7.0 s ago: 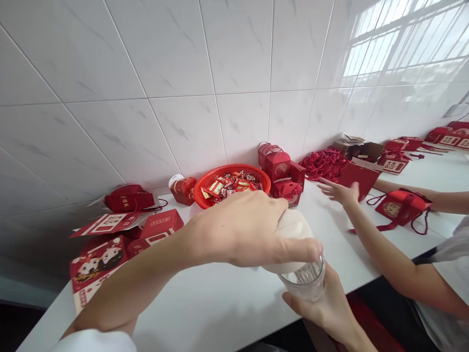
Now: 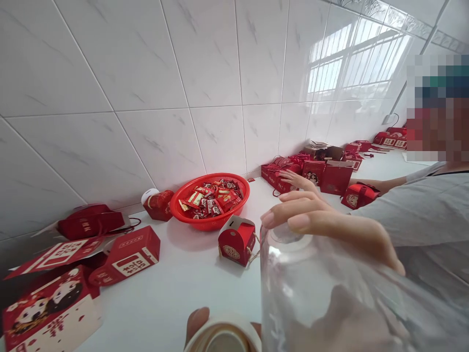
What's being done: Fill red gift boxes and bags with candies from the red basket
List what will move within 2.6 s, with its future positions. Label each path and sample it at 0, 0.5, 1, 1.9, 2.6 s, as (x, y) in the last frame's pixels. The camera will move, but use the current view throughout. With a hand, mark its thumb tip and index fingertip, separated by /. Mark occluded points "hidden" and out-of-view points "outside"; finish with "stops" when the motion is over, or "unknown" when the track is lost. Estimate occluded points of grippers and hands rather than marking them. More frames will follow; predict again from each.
clear plastic bottle: (330, 298) (295, 278) (285, 273) (287, 280) (291, 298)

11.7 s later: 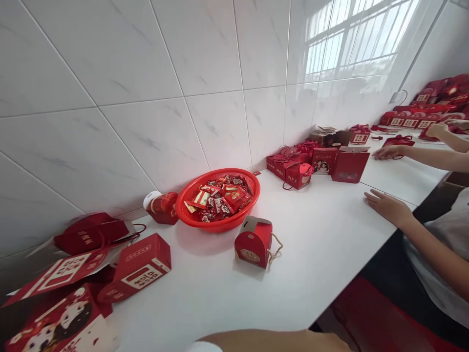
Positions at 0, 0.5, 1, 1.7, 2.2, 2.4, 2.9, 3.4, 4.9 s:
red gift box with rope handle: (254, 242) (254, 242) (250, 254) (237, 263) (230, 268) stops
right hand: (374, 194)/(366, 202) (297, 231)/(286, 228) (246, 235)/(255, 244) (249, 278)/(232, 242) (237, 246)/(215, 222) (234, 214)/(229, 210) (237, 218)/(232, 213) unknown

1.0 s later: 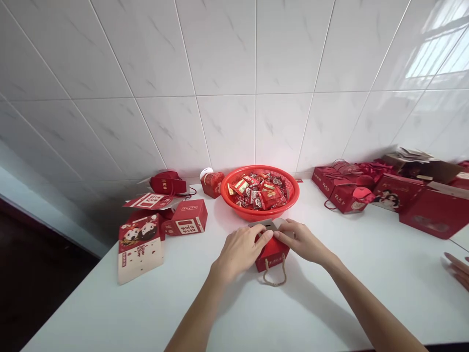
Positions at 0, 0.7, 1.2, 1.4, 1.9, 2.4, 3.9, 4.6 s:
red gift box with rope handle: (270, 249) (256, 251) (249, 252) (252, 254) stops
left hand: (269, 229)/(266, 241) (231, 237)/(243, 219) (229, 253)/(238, 223) (237, 251)/(243, 224) (230, 221)/(231, 217) (230, 221)/(229, 219) (237, 221)/(236, 219) (245, 208)/(244, 207)
right hand: (273, 230)/(278, 243) (264, 268)/(257, 231) (264, 235)/(250, 207) (266, 208)/(263, 203) (267, 213)/(263, 207) unknown

